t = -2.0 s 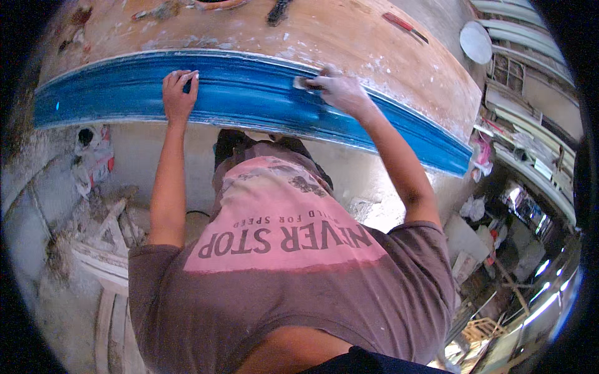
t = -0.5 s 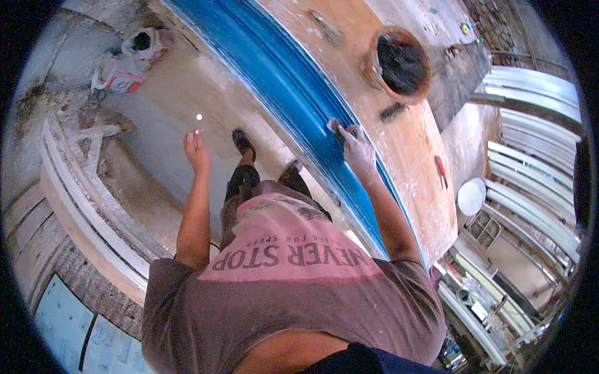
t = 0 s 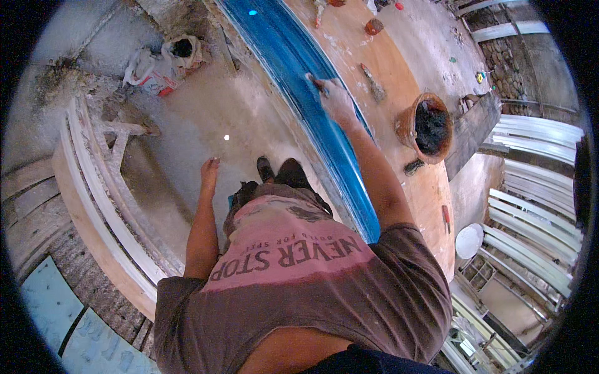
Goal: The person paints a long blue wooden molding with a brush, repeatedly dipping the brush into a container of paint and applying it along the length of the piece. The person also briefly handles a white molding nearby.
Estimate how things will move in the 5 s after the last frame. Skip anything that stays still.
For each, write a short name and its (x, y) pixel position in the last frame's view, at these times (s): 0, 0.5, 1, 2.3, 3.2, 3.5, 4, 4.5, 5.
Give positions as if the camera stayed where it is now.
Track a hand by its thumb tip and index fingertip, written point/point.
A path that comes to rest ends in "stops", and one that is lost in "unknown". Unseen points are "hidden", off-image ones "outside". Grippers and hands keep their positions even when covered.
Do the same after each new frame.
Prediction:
metal putty scraper with pale handle: (314, 82) (293, 42) hidden (335, 36) stops
wide brush with red-tipped handle: (320, 11) (320, 11) (320, 11) outside (302, 76) outside (278, 9) outside (418, 182)
left hand: (217, 159)/(218, 159) (231, 106)/(231, 101) (269, 66)/(284, 56) outside outside outside outside outside outside
right hand: (324, 92)/(319, 82) (301, 52)/(299, 45) (310, 30)/(327, 20) outside (314, 85)/(312, 88) (213, 3)/outside (283, 16)/(288, 20) outside (410, 175)/(405, 177)

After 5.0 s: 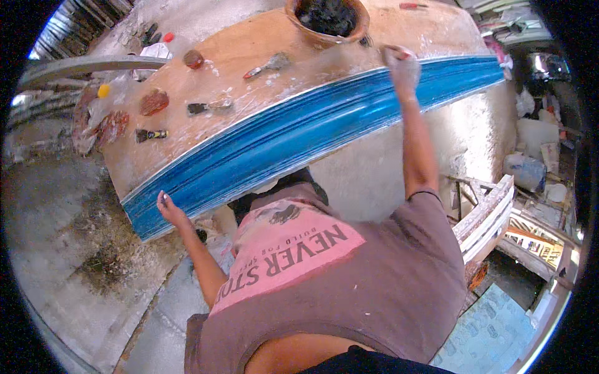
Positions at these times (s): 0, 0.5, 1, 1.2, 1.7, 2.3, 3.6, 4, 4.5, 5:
wide brush with red-tipped handle: (395, 53) (453, 73) (465, 60) (416, 67) (485, 68) (417, 108) (486, 65) (479, 68) (496, 61) (499, 57)
left hand: (165, 191)/(162, 187) (230, 134)/(223, 128) (281, 208)/(273, 204) (299, 214)/(293, 211) (351, 203)/(353, 203) (361, 115)/(344, 109) (434, 86)/(422, 76) (464, 84)/(460, 78) (455, 79)/(453, 82) (452, 78)/(449, 80)
right hand: (382, 55)/(381, 58) (435, 66)/(438, 69) (455, 58)/(457, 59) (416, 69)/(412, 68) (479, 65)/(479, 65) (423, 111)/(416, 109) (488, 65)/(486, 65) (482, 66)/(479, 66) (496, 61)/(494, 59) (498, 58)/(497, 57)

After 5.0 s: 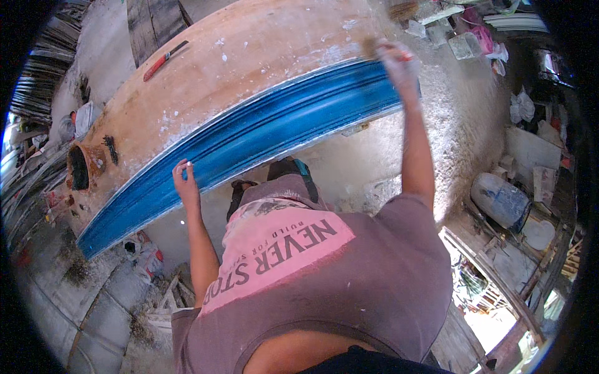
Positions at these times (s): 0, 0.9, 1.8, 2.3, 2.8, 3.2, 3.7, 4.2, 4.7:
wide brush with red-tipped handle: (386, 50) (383, 110) (302, 128) (156, 180) (113, 217) (101, 229) (87, 244) (110, 241) (105, 236)
left hand: (190, 164)/(190, 165) (185, 161)/(187, 159) (168, 215)/(171, 213) (189, 275)/(190, 271) (168, 284)/(168, 280) (146, 284)/(147, 280) (113, 276)/(114, 272) (94, 253)/(89, 252) (93, 242)/(88, 239)
right hand: (380, 54)/(380, 52) (390, 116)/(385, 115) (287, 144)/(287, 140) (148, 205)/(148, 198) (110, 233)/(109, 228) (97, 243)/(97, 239) (84, 252)/(84, 249) (97, 249)/(100, 247) (94, 243)/(96, 239)

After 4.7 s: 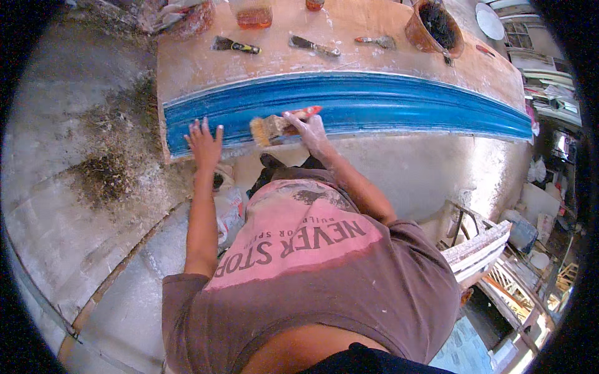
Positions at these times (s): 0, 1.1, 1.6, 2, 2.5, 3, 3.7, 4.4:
wide brush with red-tipped handle: (283, 123) (340, 35) stops
paintbrush with long wooden handle: hidden hidden hidden hidden (421, 301) (421, 301) (433, 320) hidden
left hand: (220, 127)/(202, 118) (248, 200)/(246, 201) (321, 250)/(321, 251) (329, 242)/(328, 241) (400, 231)/(398, 227) (405, 183)/(401, 179) (466, 187)/(463, 185) (477, 246)/(478, 247)
right hand: (298, 112)/(296, 112) (266, 59)/(265, 56) (328, 54)/(326, 46) (237, 218)/(228, 213) (335, 301)/(332, 300) (406, 299)/(404, 298) (432, 314)/(427, 316) (449, 297)/(448, 297)

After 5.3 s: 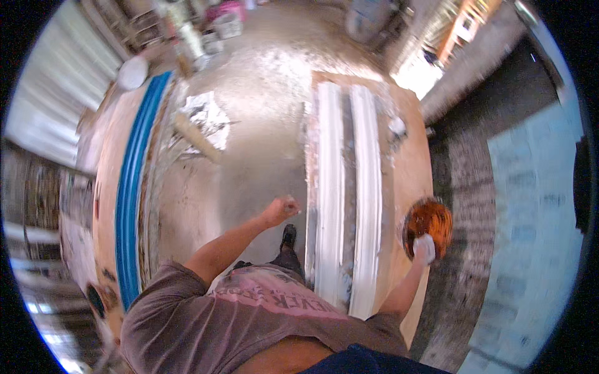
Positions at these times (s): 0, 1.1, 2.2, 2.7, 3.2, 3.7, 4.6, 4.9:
paintbrush with long wooden handle: hidden (115, 228) outside outside (92, 362) (68, 277) (89, 151) (119, 114)
left hand: (296, 213)/(295, 210) (228, 338)/(227, 339) (258, 343)/(260, 344) (260, 330)/(262, 330) (253, 321)/(256, 321) (254, 254)/(256, 254) (253, 191)/(253, 193) (250, 190)/(249, 193)
right hand: (424, 235)/(425, 239) (129, 257)/(128, 245) outside outside (108, 366)/(114, 366) (87, 293)/(92, 290) (99, 144)/(106, 136) (122, 99)/(126, 97)

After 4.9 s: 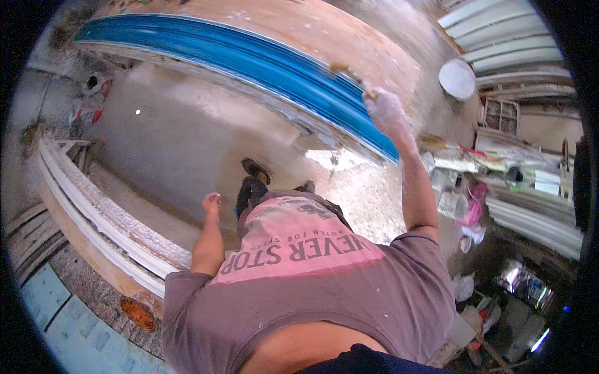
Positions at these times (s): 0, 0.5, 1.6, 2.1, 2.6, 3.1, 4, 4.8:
paintbrush with long wooden handle: (352, 77) (454, 131) (292, 0) outside (143, 5) outside outside (102, 13)
left hand: (219, 194)/(218, 191) (253, 193)/(251, 191) (187, 180)/(185, 179) (166, 171)/(163, 170) (133, 153)/(131, 154) (105, 134)/(104, 136) (78, 108)/(79, 110) (100, 142)/(100, 143)
right hand: (375, 91)/(376, 98) (449, 152)/(450, 156) (303, 20)/(316, 28) outside outside/(155, 1) outside/(117, 1) (83, 7)/(85, 8) (105, 6)/(108, 4)

